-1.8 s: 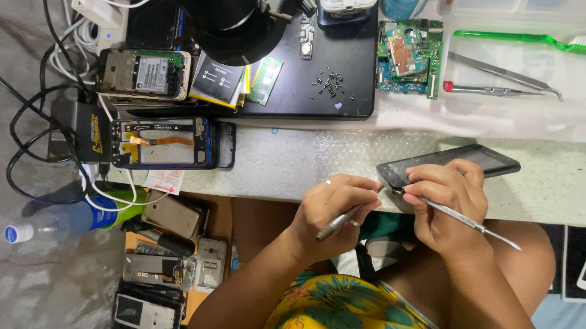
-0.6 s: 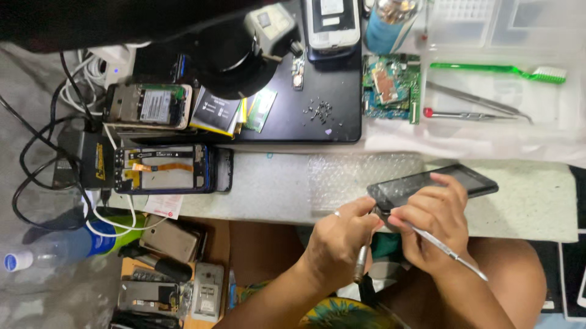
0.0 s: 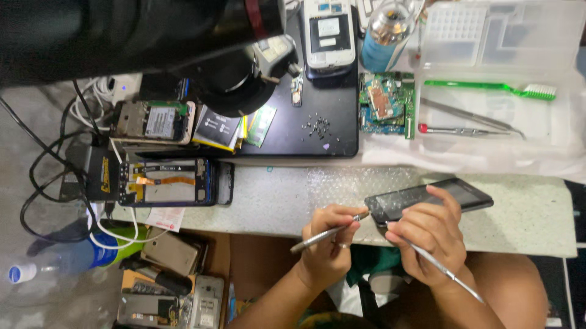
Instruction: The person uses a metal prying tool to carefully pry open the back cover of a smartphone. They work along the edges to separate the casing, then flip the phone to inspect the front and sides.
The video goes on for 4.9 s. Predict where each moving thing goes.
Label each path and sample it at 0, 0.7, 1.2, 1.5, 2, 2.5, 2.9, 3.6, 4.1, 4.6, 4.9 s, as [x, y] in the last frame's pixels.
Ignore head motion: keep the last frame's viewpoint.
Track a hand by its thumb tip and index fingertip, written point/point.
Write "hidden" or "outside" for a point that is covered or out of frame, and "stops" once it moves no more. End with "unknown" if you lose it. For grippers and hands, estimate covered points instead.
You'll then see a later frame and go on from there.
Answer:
black smartphone: [428, 201] [433, 205] [433, 205] [432, 205] [496, 178] [485, 164] [498, 163] [485, 177] [419, 178] [425, 186] [431, 187]
pen-shaped metal prying knife: [330, 232] [326, 230] [327, 232] [328, 230] [338, 255] [364, 236] [372, 210] [328, 184] [299, 190] [349, 240] [374, 250]
thin flat metal spudger: [440, 267] outside [479, 126] [488, 131] stops
curved metal tweezers: [473, 116] [473, 116] [474, 113] [485, 107] stops
left hand: [356, 222]/[349, 218] [353, 219]/[344, 216] [354, 222]/[346, 219] [355, 220]/[347, 217] [373, 239]/[359, 230] [398, 217]/[383, 208] [408, 197]/[394, 191] [355, 176]/[346, 168] [328, 185]/[316, 176] [396, 216]/[383, 206] [409, 218]/[408, 216]
right hand: [387, 228]/[397, 224] [542, 207]/[543, 204] [511, 130]/[525, 111] [494, 205]/[504, 186] [505, 192]/[562, 149] [466, 185]/[506, 115] [476, 174]/[514, 116] [461, 203]/[528, 126] [414, 195]/[464, 138] [387, 200]/[443, 155] [396, 205]/[446, 154]

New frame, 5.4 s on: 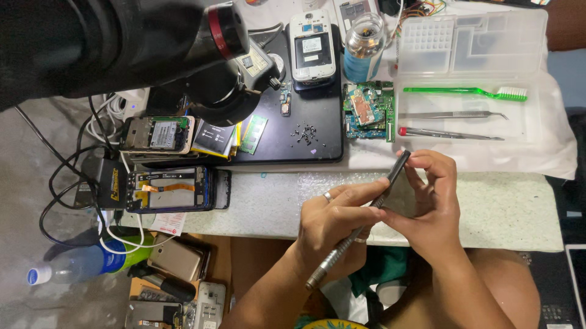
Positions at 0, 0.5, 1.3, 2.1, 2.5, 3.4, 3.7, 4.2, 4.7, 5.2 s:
black smartphone: [396, 186] [399, 191] [357, 176] [355, 175] [346, 166] [383, 184] [390, 186] [385, 187] [403, 191] [401, 189]
pen-shaped metal prying knife: [343, 244] [352, 257] [270, 189] [271, 182] [257, 184] [270, 208] [287, 225] [295, 196] [307, 198] [308, 199]
left hand: [370, 211]/[371, 208] [381, 223]/[378, 221] [284, 186]/[277, 179] [276, 179]/[275, 174] [262, 176]/[262, 174] [298, 200]/[284, 197] [318, 212]/[300, 209] [320, 192]/[314, 189] [334, 196]/[321, 192] [334, 195]/[321, 191]
right hand: [374, 209]/[413, 162] [377, 213]/[421, 166] [359, 199]/[387, 158] [362, 192]/[381, 166] [367, 196]/[412, 137] [411, 178]/[416, 145] [394, 186]/[423, 157] [387, 188]/[410, 171] [365, 203]/[368, 194] [364, 207]/[371, 205]

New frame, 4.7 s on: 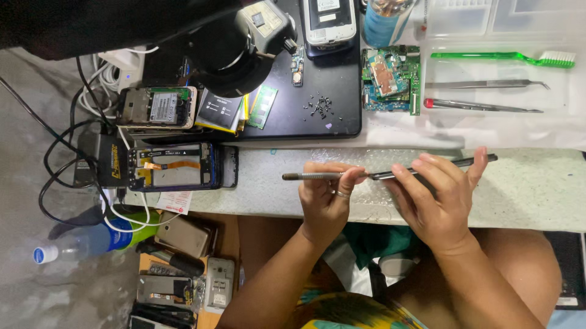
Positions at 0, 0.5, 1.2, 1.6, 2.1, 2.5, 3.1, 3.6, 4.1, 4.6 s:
black smartphone: [433, 167] [431, 165] [425, 163] [424, 161] [425, 159] [425, 152] [425, 177] [424, 178] [424, 177] [421, 181]
pen-shaped metal prying knife: [325, 175] [325, 176] [317, 179] [315, 171] [278, 181] [312, 149] [318, 157] [324, 176] [355, 204] [329, 178]
left hand: [355, 173]/[341, 169] [355, 172]/[340, 168] [342, 173]/[328, 169] [338, 167]/[328, 163] [305, 177]/[296, 171] [321, 154]/[334, 160] [344, 155]/[335, 142] [355, 166]/[342, 161] [365, 185]/[370, 177] [360, 168]/[349, 165]
right hand: [387, 180]/[393, 171] [385, 184]/[396, 183] [379, 175]/[390, 170] [378, 174]/[389, 167] [377, 173]/[389, 164] [397, 144]/[398, 129] [395, 164]/[394, 151] [395, 165]/[394, 152] [394, 164]/[394, 150] [390, 167]/[392, 155]

